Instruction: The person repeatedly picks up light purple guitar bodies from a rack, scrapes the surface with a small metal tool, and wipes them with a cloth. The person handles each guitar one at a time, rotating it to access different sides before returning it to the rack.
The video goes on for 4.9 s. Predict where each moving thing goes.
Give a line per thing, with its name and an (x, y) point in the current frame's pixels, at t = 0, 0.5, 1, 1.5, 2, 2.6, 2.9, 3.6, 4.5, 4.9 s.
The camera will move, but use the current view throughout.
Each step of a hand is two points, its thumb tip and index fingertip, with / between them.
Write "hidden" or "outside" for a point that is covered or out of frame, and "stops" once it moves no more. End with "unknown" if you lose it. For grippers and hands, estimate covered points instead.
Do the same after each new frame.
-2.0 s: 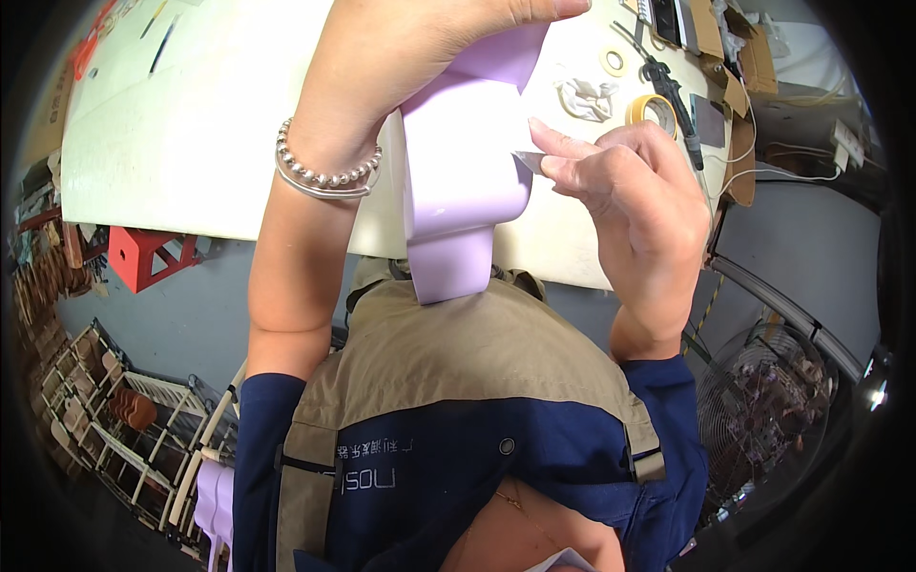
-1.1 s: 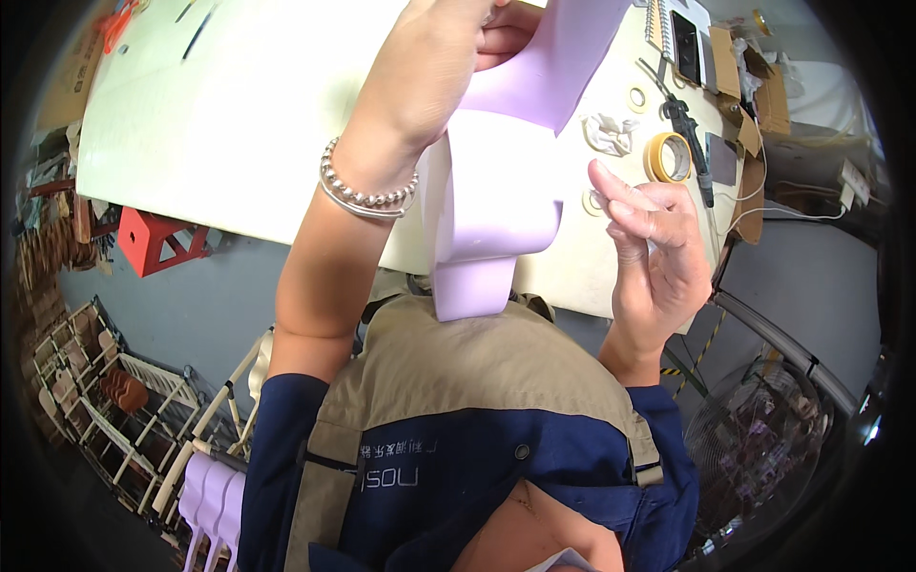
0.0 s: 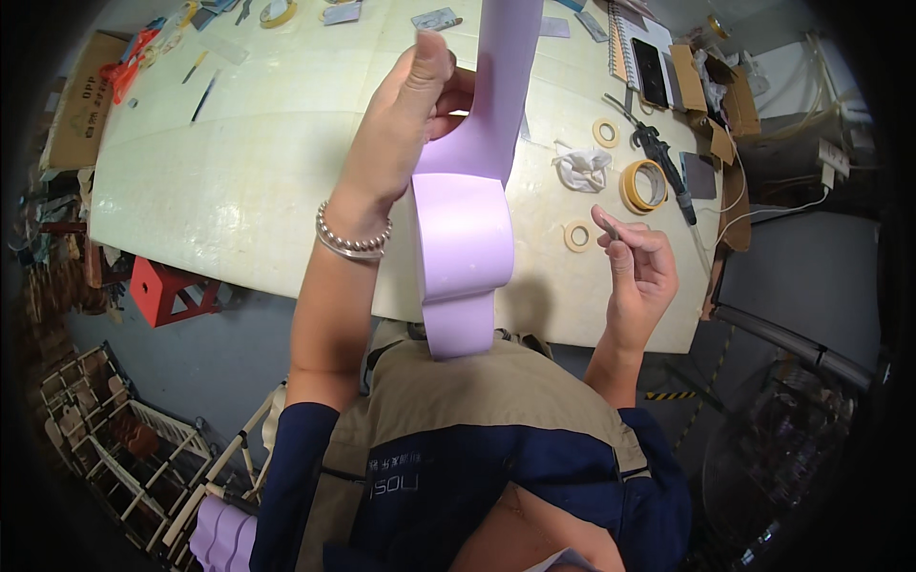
light purple ukulele: (461, 193) (459, 157) (403, 172) (379, 194) (387, 183) (390, 195) (390, 201) (394, 252) stops
small metal scraper blade: (613, 233) (605, 250) (554, 249) (564, 249) (576, 246) (589, 237) (592, 239) (560, 241) (431, 289) (430, 286)
small pale pink stick: hidden (345, 74) hidden hidden hidden hidden hidden (291, 276) (339, 285) (341, 284)
left hand: (437, 45)/(476, 77) (395, 57)/(377, 61) (313, 132)/(314, 134) (280, 179)/(294, 190) (285, 183)/(301, 184) (283, 186)/(289, 185) (278, 189)/(284, 186) (310, 258)/(300, 271) (364, 264)/(350, 273) (366, 263)/(352, 272)
right hand: (614, 238)/(616, 232) (618, 237)/(610, 233) (566, 238)/(559, 234) (577, 239)/(570, 231) (592, 237)/(585, 227) (593, 240)/(586, 234) (596, 241)/(590, 234) (560, 242)/(563, 239) (441, 301)/(433, 291) (438, 301)/(431, 290)

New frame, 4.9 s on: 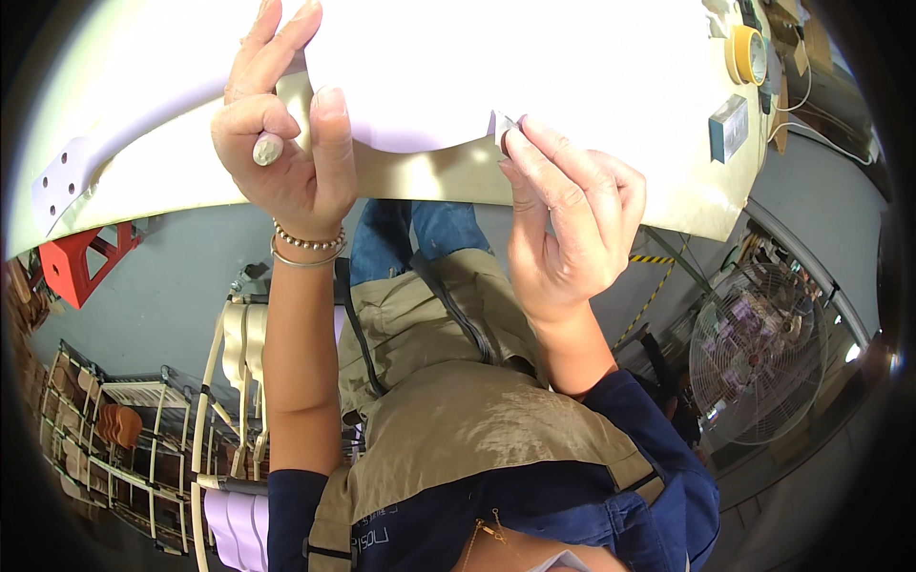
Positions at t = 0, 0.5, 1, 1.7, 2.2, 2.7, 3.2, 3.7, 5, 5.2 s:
light purple ukulele: (401, 60) (401, 60) (401, 60) (401, 60) (401, 60) (412, 9) hidden outside outside hidden
small metal scraper blade: (505, 129) (502, 128) (506, 127) (654, 184) (729, 140) (669, 84) hidden hidden hidden (630, 102)
small pale pink stick: (268, 147) (270, 147) (268, 147) (130, 97) outside stops
left hand: (337, 76)/(296, 106) (337, 76)/(303, 107) (341, 76)/(298, 107) (145, 73)/(210, 66) unknown
right hand: (515, 161)/(522, 138) (514, 166)/(516, 140) (516, 161)/(523, 135) (652, 194)/(658, 174) (735, 144)/(721, 130) (676, 87)/(659, 78) (710, 137)/(702, 124) (685, 126)/(673, 98) (663, 109)/(644, 78) (653, 87)/(630, 75)

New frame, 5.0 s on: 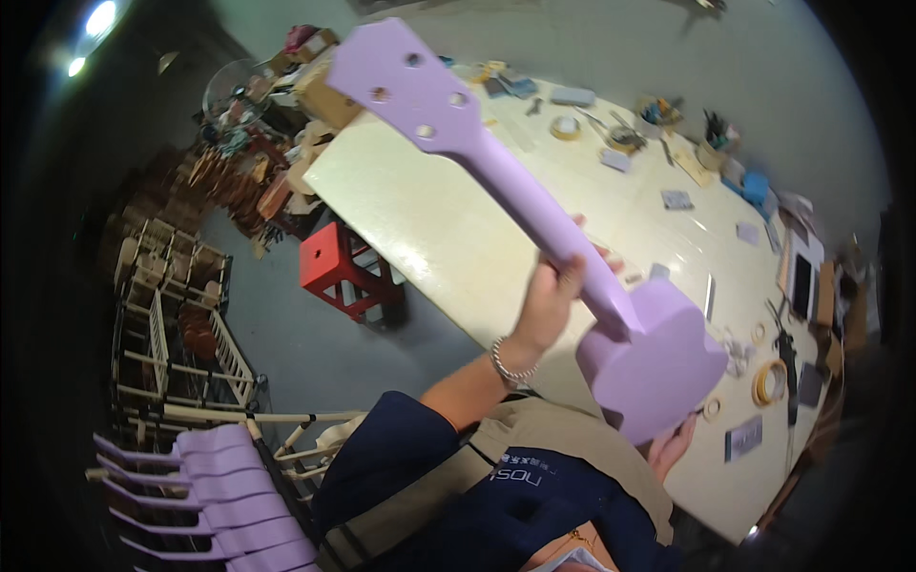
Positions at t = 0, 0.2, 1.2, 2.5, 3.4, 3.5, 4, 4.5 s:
light purple ukulele: (637, 340) (579, 271) (582, 309) (609, 328) stops
small metal scraper blade: hidden (663, 403) (648, 442) (655, 425) stops
left hand: (574, 250)/(572, 220) (528, 120)/(524, 127) (629, 408)/(672, 384) (628, 403)/(669, 386) unknown
right hand: (693, 416)/(690, 400) (676, 396)/(668, 392) (644, 445)/(651, 445) (645, 433)/(651, 430) (641, 431)/(645, 427) stops

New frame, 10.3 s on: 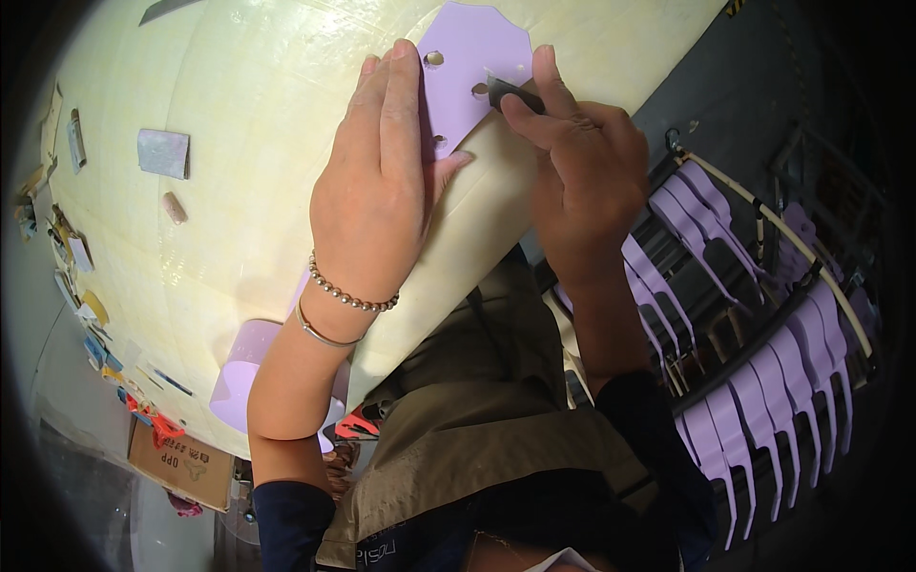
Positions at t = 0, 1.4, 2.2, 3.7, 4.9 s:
light purple ukulele: (249, 346) (247, 555) (203, 356) (153, 428) outside
small metal scraper blade: (508, 93) (302, 130) hidden hidden hidden
left hand: (457, 150)/(410, 44) (135, 514)/(96, 483) unknown
right hand: (531, 122)/(519, 110) (375, 36)/(194, 110) (481, 33)/(454, 39) outside unknown

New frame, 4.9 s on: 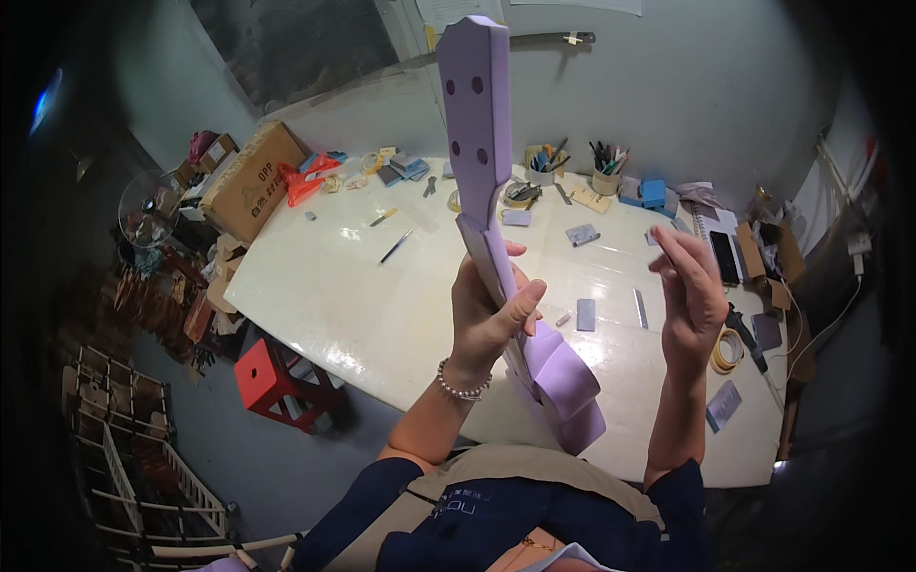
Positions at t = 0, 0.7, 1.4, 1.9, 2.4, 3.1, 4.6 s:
light purple ukulele: (551, 365) (540, 354) (542, 357) (547, 358) (549, 360) (608, 343) (489, 367)
small metal scraper blade: hidden (473, 104) (482, 102) (483, 109) (490, 103) (738, 267) (694, 299)
left hand: (542, 289)/(517, 250) (518, 293)/(503, 262) (523, 302)/(506, 269) (526, 308)/(510, 270) (528, 309)/(513, 273) (629, 251)/(622, 230) (505, 217)/(442, 170)
right hand: (662, 263)/(660, 230) (495, 134)/(490, 112) (500, 142)/(494, 113) (509, 137)/(501, 116) (517, 132)/(506, 108) (739, 268)/(741, 253) (695, 299)/(691, 281)

